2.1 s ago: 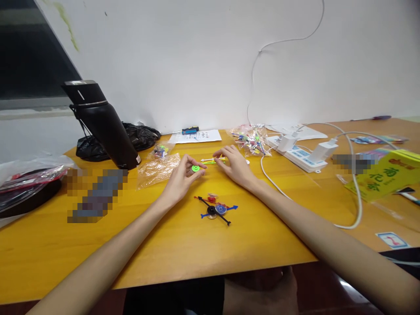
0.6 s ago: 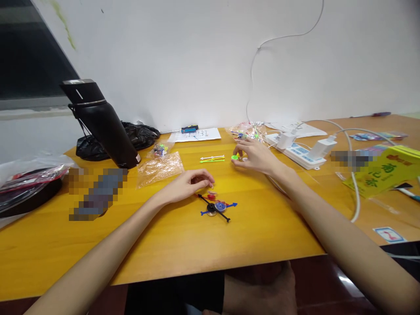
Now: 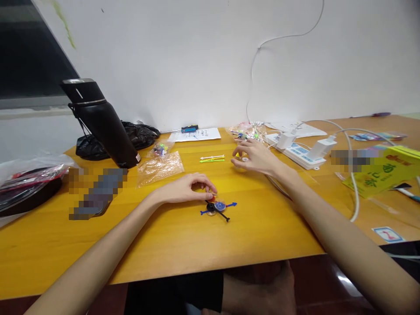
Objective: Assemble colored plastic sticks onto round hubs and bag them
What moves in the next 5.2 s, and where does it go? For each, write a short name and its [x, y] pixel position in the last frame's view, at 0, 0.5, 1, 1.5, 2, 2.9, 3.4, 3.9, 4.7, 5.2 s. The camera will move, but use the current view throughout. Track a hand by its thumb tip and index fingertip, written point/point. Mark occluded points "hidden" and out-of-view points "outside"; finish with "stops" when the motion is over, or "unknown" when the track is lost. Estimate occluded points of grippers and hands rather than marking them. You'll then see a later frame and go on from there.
red plastic stick: [213, 196] [215, 192] [204, 167] [205, 166] [213, 174] [211, 168] [215, 163] [212, 162] stops
red round hub: [212, 197] [210, 187] [199, 168] [202, 167] [210, 173] [206, 169] [201, 174] [194, 171] [192, 167] [191, 164]
left hand: [213, 197]/[217, 195] [212, 186]/[216, 184] [201, 165]/[205, 162] [201, 165]/[205, 161] [207, 172]/[211, 167] [206, 166]/[210, 171] [207, 169]/[206, 178] [197, 166]/[199, 166] [200, 162]/[196, 166] [195, 167]/[197, 164]
right hand: [232, 162]/[233, 159] [230, 154]/[232, 156] [221, 152]/[214, 158] [211, 165]/[210, 166] [210, 166]/[209, 169] [214, 163]/[205, 164] [216, 160]/[219, 168] [212, 164]/[209, 163] [217, 160]/[216, 160] [219, 161]/[219, 162]

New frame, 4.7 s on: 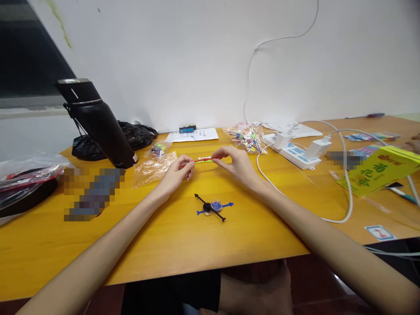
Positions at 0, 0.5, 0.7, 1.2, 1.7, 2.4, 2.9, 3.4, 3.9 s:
red round hub: [189, 166] [188, 164] [190, 164] [197, 168] [203, 167] [219, 160] [254, 147] [253, 156] [252, 159]
left hand: [197, 162]/[193, 165] [192, 167]/[194, 164] [196, 166]/[197, 164] [202, 170]/[199, 163] [203, 171]/[202, 162] [205, 180]/[208, 180] [216, 202]/[217, 196] [216, 206]/[215, 201] [217, 207]/[216, 202]
right hand: [214, 160]/[213, 159] [217, 161]/[216, 162] [216, 162]/[215, 163] [204, 170]/[201, 164] [202, 173]/[202, 167] [214, 162]/[223, 163] [247, 146]/[256, 154] [245, 157]/[258, 161] [248, 150]/[257, 159]

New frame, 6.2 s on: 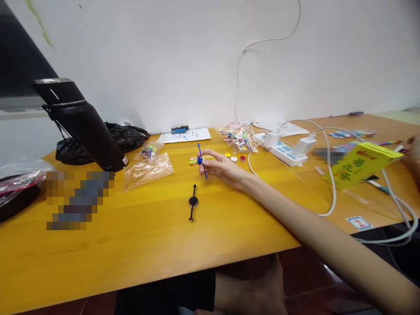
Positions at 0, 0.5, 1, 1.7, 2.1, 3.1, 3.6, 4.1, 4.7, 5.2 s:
blue plastic stick: [202, 161] [202, 163] [203, 163] [200, 170] [209, 151] [194, 164] [197, 166] [199, 165] [201, 165] [203, 166]
blue round hub: [199, 161] [199, 163] [200, 163] [197, 170] [190, 167] [178, 172] [178, 172] [184, 171] [191, 169] [217, 151]
right hand: [203, 163]/[199, 158] [203, 165]/[198, 160] [203, 168]/[198, 162] [199, 167]/[196, 169] [208, 150]/[207, 151] [203, 164]/[203, 161] [204, 167]/[203, 166] [205, 165]/[205, 165] [191, 176]/[189, 165] [213, 153]/[218, 151]

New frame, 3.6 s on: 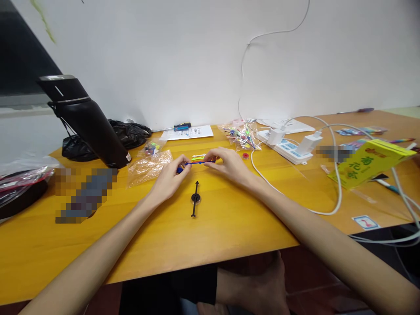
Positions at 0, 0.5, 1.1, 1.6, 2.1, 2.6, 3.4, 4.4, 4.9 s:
blue round hub: [180, 169] [185, 168] [193, 166] [219, 148] [239, 159] [241, 168] stops
black plastic stick: [196, 199] [196, 199] [196, 199] [196, 199] [197, 199] [207, 191] [198, 172] [205, 173] [207, 167]
black round hub: [196, 198] [196, 198] [196, 198] [196, 198] [197, 198] [204, 189] [197, 173] [202, 174] hidden
left hand: [191, 165]/[191, 168] [183, 162]/[187, 161] [195, 163]/[197, 157] [199, 175]/[201, 175] [205, 192]/[208, 187] [203, 179]/[203, 176] [200, 168]/[195, 159] [205, 171]/[205, 176] [198, 165]/[202, 166]
right hand: [206, 164]/[205, 163] [207, 162]/[207, 162] [193, 172]/[191, 162] [214, 150]/[220, 148] [235, 163]/[239, 159] [219, 157]/[228, 160] [199, 176]/[195, 169] [205, 166]/[205, 170] [207, 164]/[201, 163]

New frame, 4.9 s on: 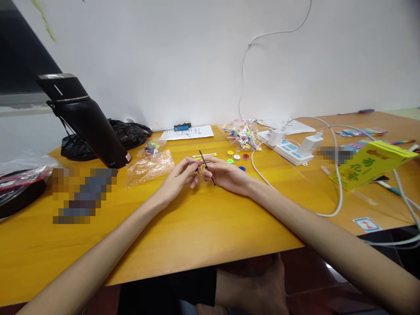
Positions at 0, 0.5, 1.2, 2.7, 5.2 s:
black plastic stick: [207, 168] [205, 163] [200, 159] hidden [203, 159]
black round hub: hidden hidden hidden [200, 166] [249, 164]
left hand: [199, 166]/[202, 166] [198, 165]/[196, 169] [188, 161]/[186, 161] [197, 162]/[202, 161] unknown
right hand: [207, 164]/[202, 164] [206, 165]/[199, 164] [213, 160]/[212, 162] [199, 171]/[199, 165] [256, 165]/[250, 165]

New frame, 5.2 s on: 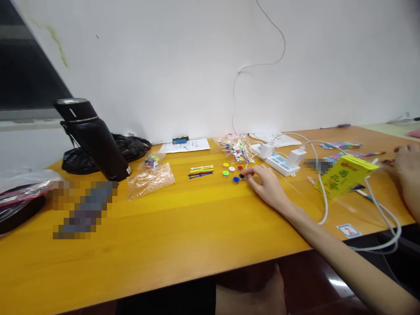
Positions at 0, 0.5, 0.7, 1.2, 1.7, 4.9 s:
right hand: [248, 176]/[243, 176] [247, 178]/[242, 180] [247, 177]/[242, 179] [213, 186]/[208, 190] [210, 191]/[204, 195] unknown

